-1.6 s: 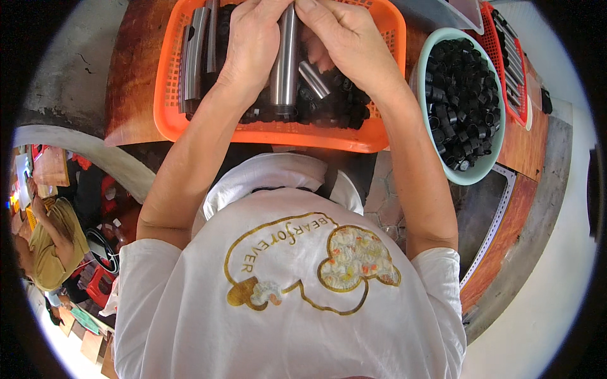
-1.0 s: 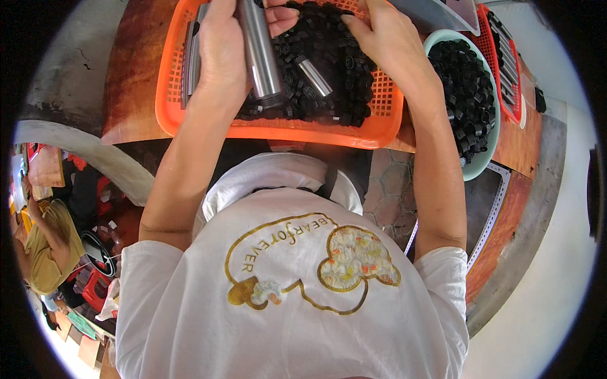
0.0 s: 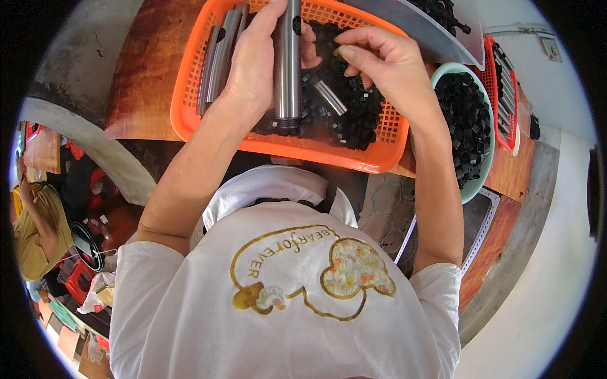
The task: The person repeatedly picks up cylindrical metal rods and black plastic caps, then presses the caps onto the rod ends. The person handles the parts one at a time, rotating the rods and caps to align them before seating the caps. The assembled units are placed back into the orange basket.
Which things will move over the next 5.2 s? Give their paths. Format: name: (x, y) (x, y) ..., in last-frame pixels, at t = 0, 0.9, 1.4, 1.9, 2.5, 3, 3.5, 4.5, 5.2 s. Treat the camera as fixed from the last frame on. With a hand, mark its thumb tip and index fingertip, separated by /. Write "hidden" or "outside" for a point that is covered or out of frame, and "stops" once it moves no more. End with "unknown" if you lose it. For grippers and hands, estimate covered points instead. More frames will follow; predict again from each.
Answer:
long steel tube with side hole: (288, 61) (291, 68) (295, 62) (302, 54) (300, 52) (327, 60) (330, 67) (314, 73) (312, 79)
small black plastic cap: (339, 51) (305, 33) (303, 25) (305, 23) (307, 26) (330, 28) (340, 39) hidden hidden
left hand: outside/(300, 28) (292, 7)/(318, 34) (271, 1)/(305, 16) (265, 3)/(297, 10) (267, 1)/(314, 11) (295, 4)/(335, 19) (322, 10)/(337, 36) (319, 19)/(312, 40) (322, 19)/(316, 45)
right hand: (342, 52)/(337, 45) (310, 23)/(304, 19) (304, 21)/(307, 27) (305, 28)/(309, 20) (316, 16)/(293, 21) (338, 25)/(304, 37) (348, 35)/(311, 38) (314, 31)/(293, 52) (309, 31)/(287, 62)

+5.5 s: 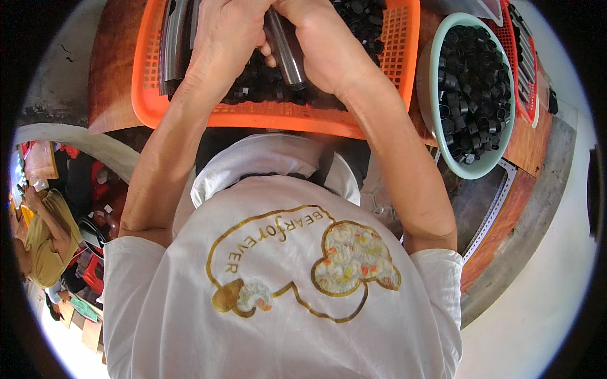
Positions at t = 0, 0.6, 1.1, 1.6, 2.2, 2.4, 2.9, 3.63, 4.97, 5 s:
long steel tube with side hole: (281, 38) (276, 36) (287, 30) (313, 9) (313, 26) (309, 30) (309, 12) (303, 18) (312, 14) (310, 15)
right hand: outside/(248, 24) outside/(245, 28) outside/(262, 34) outside/(288, 9) outside/(280, 15) outside/(270, 12) outside/(283, 15) outside/(274, 2) outside/(287, 18) outside/(287, 17)

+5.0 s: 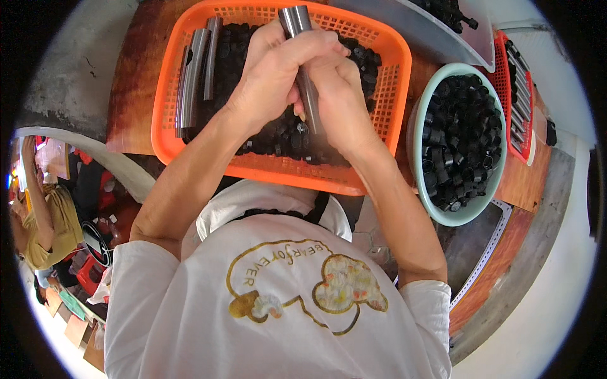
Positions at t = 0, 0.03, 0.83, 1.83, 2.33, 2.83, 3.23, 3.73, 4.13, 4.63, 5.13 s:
long steel tube with side hole: (307, 81) (306, 81) (309, 87) (295, 71) (275, 63) (243, 75) (249, 79) (277, 88) (291, 91) stops
small black plastic cap: hidden hidden hidden hidden hidden hidden hidden (313, 43) (317, 50) (295, 58) (291, 59)
left hand: (329, 36)/(333, 53) (331, 33)/(334, 53) (328, 27)/(331, 52) outside/(325, 30) outside/(284, 14) (209, 4)/(238, 34) (224, 12)/(251, 42) (255, 12)/(286, 50) (276, 13)/(301, 48) (280, 19)/(306, 32) (251, 20)/(293, 47)
right hand: (309, 40)/(287, 82) (310, 42)/(287, 81) (307, 38)/(285, 79) (304, 27)/(296, 48) (325, 28)/(328, 26) (344, 92)/(336, 77) (329, 83)/(333, 67) (302, 58)/(301, 36) (315, 56)/(304, 36) (301, 68)/(286, 38) (292, 72)/(291, 43)

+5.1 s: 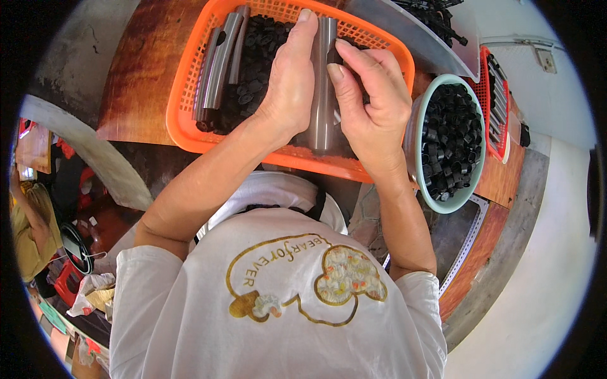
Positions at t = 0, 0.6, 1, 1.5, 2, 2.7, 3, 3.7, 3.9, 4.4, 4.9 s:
long steel tube with side hole: (323, 85) (324, 85) (330, 88) (332, 92) (345, 95) (350, 97) (346, 94) (328, 95) stops
small black plastic cap: (334, 56) (334, 60) (343, 64) (348, 70) (357, 71) (361, 76) (356, 71) (332, 64) (330, 66) (329, 62) (326, 58)
left hand: (295, 14)/(327, 46) (287, 11)/(338, 46) (305, 12)/(352, 53) (320, 15)/(358, 59) (323, 15)/(360, 55) (327, 21)/(358, 71) (324, 18)/(352, 69) (301, 8)/(337, 58) (298, 11)/(335, 62) (297, 9)/(335, 59) (298, 6)/(335, 55)
right hand: (331, 67)/(339, 42) (345, 49)/(337, 57) (354, 51)/(328, 51) (358, 56)/(326, 59) (370, 57)/(328, 60) (373, 62)/(330, 67) (367, 60)/(326, 75) (338, 62)/(304, 76) (337, 63)/(303, 79) (338, 64)/(304, 62) (331, 59)/(300, 60)

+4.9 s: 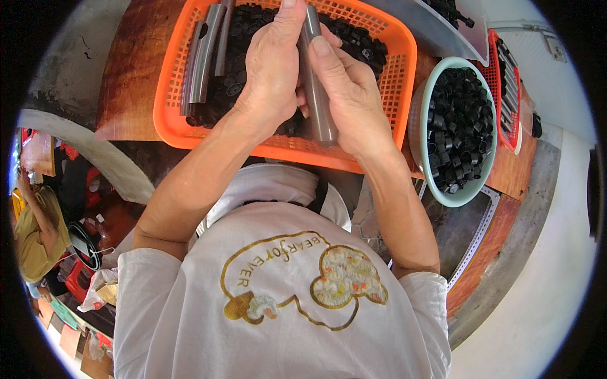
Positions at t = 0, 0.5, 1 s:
left hand: outside/(325, 37) outside/(325, 42) (328, 35)/(331, 45)
right hand: (316, 41)/(288, 45) (319, 41)/(291, 58) (318, 45)/(292, 52)

